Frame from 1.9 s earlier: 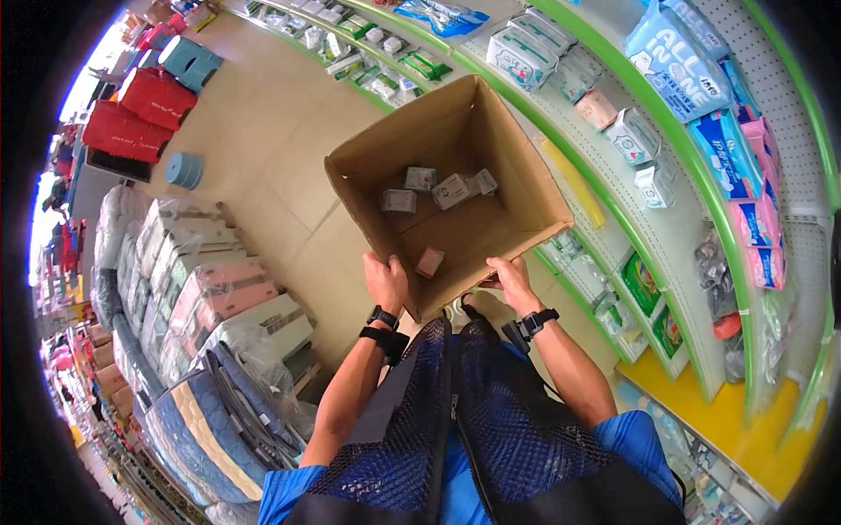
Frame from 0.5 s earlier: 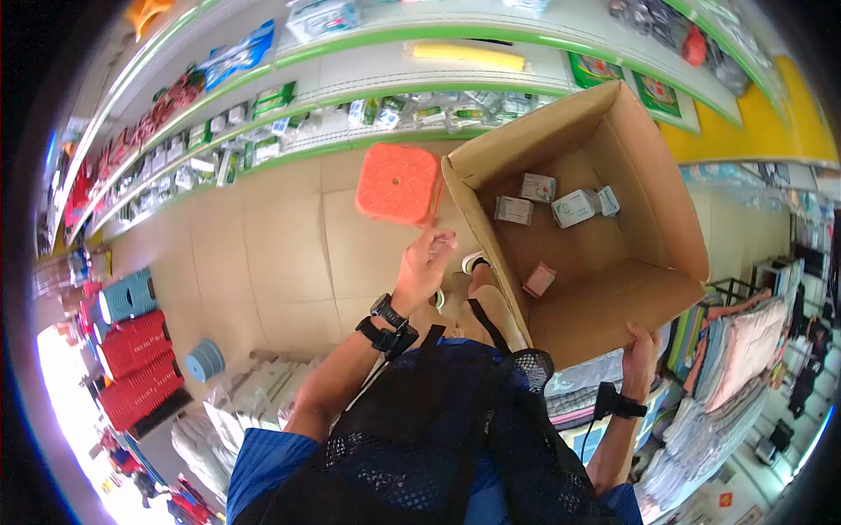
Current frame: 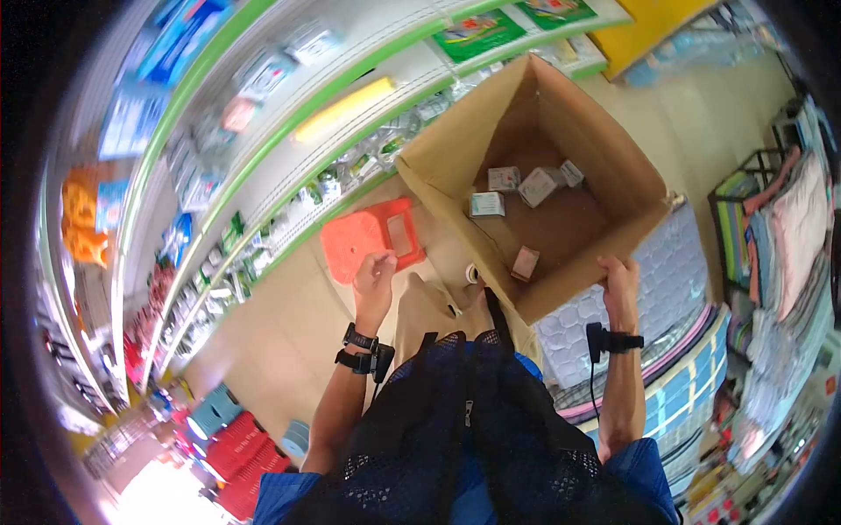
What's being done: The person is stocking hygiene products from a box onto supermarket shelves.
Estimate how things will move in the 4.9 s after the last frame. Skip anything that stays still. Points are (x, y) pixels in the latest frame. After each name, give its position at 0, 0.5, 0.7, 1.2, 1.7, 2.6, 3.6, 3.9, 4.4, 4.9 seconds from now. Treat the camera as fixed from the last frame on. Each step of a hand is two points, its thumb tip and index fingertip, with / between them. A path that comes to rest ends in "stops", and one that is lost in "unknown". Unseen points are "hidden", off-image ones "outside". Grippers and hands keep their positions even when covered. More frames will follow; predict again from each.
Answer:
open cardboard box: (532, 190) (553, 163) (552, 166) (543, 188) (542, 197) (549, 200) (529, 186) (529, 185) (521, 187) (527, 197)
large pale blue sanitary pad pack: (537, 186) (537, 186) (537, 186) (537, 186) (535, 182) (531, 159) (296, 101) (294, 96) (300, 102) (300, 102)
pale blue sanitary pad pack: (488, 205) (488, 205) (488, 205) (488, 205) (488, 205) (488, 205) (488, 205) (488, 205) (488, 205) (486, 180)
left hand: (392, 254)/(392, 250) (531, 138)/(526, 129) (536, 159)/(530, 142) (536, 194)/(538, 164) (533, 185)/(537, 163) (516, 170)/(536, 128) (283, 105)/(279, 70) (276, 101)/(272, 70) (456, 151)/(467, 138) (498, 183)/(503, 168)
right hand: (602, 253)/(601, 248) (591, 230)/(588, 226) (578, 226)/(577, 224) (563, 238)/(565, 237) (559, 241)/(560, 239) (566, 228)/(569, 229) (581, 221)/(585, 220) stops

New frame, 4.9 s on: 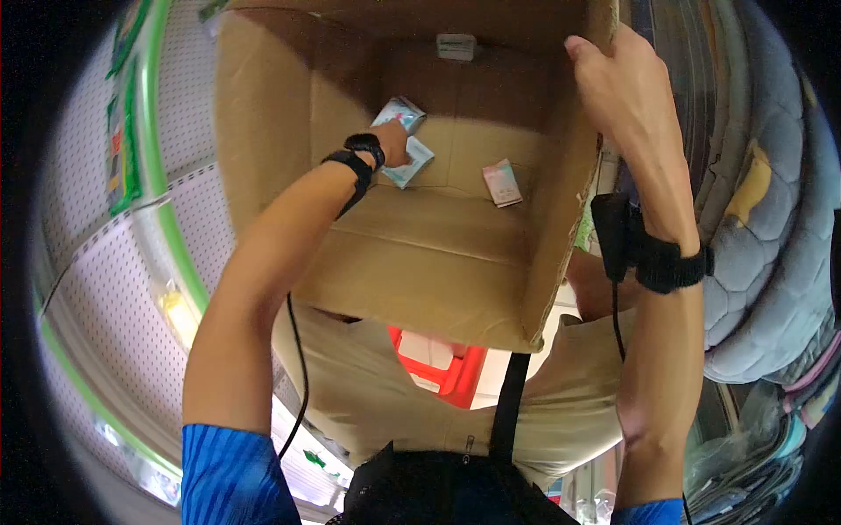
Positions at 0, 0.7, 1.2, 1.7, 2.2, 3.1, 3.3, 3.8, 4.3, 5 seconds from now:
open cardboard box: (420, 164) (425, 136) (433, 116) (418, 117) (426, 112) (413, 141) (418, 151) (449, 127) (431, 119) (454, 87)
pale blue sanitary pad pack: (410, 161) (448, 161) (353, 192) (96, 420) (113, 450) (121, 454) stops
pale blue pad pack with pink dot: (401, 114) (401, 114) (401, 114) (401, 114) (401, 114) (401, 114) (401, 114) (407, 115) (457, 132) (193, 453)
left hand: (408, 159)/(388, 131) (434, 149)/(421, 129) (146, 259)/(235, 157) unknown
right hand: (578, 35)/(595, 41) (573, 28)/(591, 33) (595, 34)/(602, 26) (594, 32)/(597, 14) (597, 35)/(600, 15) (590, 38)/(601, 34) (593, 39)/(602, 40) (590, 42)/(605, 51) (596, 32)/(606, 44) (589, 30)/(590, 19)

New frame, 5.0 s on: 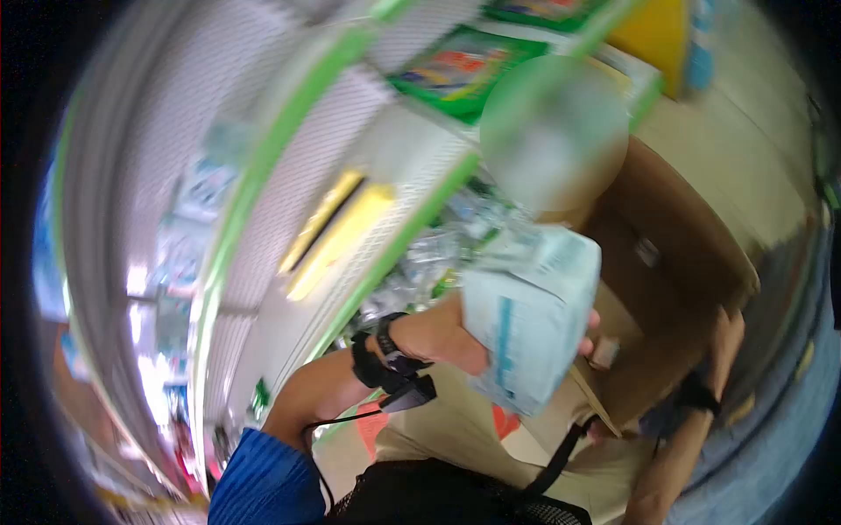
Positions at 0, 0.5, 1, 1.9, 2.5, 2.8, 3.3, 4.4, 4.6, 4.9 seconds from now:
open cardboard box: (650, 282) (633, 278) (634, 277) (624, 291) (654, 300) (655, 299) (660, 299) (627, 272) (621, 270) (633, 275)
pale blue pad pack with pink dot: (528, 315) (149, 329) (172, 317) hidden hidden hidden hidden hidden (132, 335) hidden
small pink pad pack: (605, 352) (605, 352) (605, 352) (605, 352) (605, 352) (614, 354) (595, 352) (501, 356) (277, 365) (162, 318)
left hand: (486, 362)/(572, 280) (183, 337)/(130, 327) (183, 335)/(151, 310) (522, 305)/(555, 272) (624, 311)/(629, 298) (609, 358)/(616, 352) (587, 349)/(597, 335) (470, 422)/(504, 300) (273, 384)/(221, 305) (162, 342)/(139, 304)
right hand: (721, 303)/(724, 296) (723, 302)/(726, 294) (724, 306)/(728, 296) (725, 306)/(728, 307) (723, 305)/(722, 317) (721, 307)/(722, 310) (723, 305)/(720, 318) (726, 308)/(730, 301) (724, 299)/(728, 292) (725, 298)/(729, 291)

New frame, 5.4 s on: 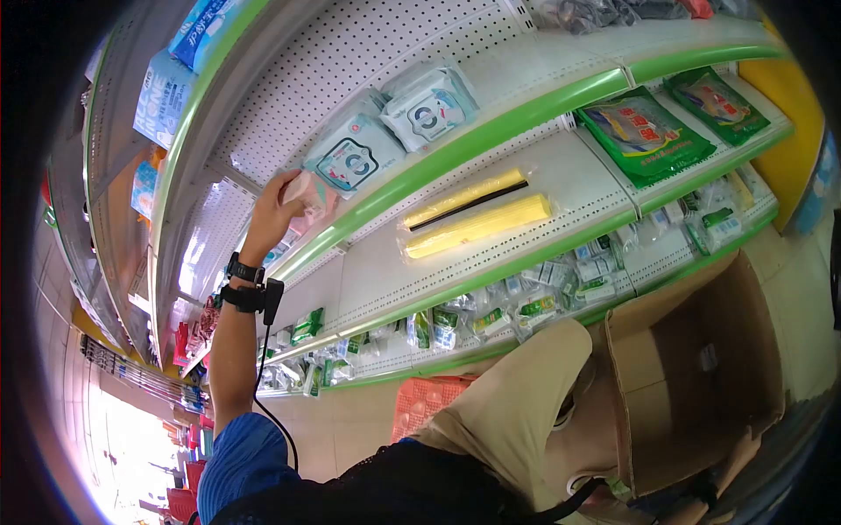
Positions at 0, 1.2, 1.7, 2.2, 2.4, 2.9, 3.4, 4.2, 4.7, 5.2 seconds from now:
open cardboard box: (692, 371) (691, 371) (691, 378) (714, 384) (725, 385) (723, 386) (718, 387) (701, 371) (708, 369) (700, 366)
small pink pad pack: (310, 199) (316, 202) hidden hidden hidden hidden hidden hidden (544, 78) hidden
small pale blue pad pack: (708, 357) (708, 357) (708, 357) (708, 357) (708, 357) (684, 378) (688, 393) (706, 348) (714, 249) (540, 32)
left hand: (297, 203)/(298, 172) (311, 215)/(301, 166) (664, 347)/(691, 323) (696, 366)/(699, 357) (705, 355)/(716, 343) (670, 377)/(675, 363) (685, 394)/(690, 374) (699, 370)/(719, 319) (698, 258)/(714, 190) (536, 55)/outside
right hand: (751, 424)/(756, 417) (752, 420)/(756, 416) (753, 422)/(753, 424) (754, 419)/(749, 427) (754, 418)/(751, 423) (754, 417)/(752, 421) (756, 416)/(751, 422) (748, 427)/(748, 425) (756, 426)/(756, 421) (780, 431)/(783, 416)

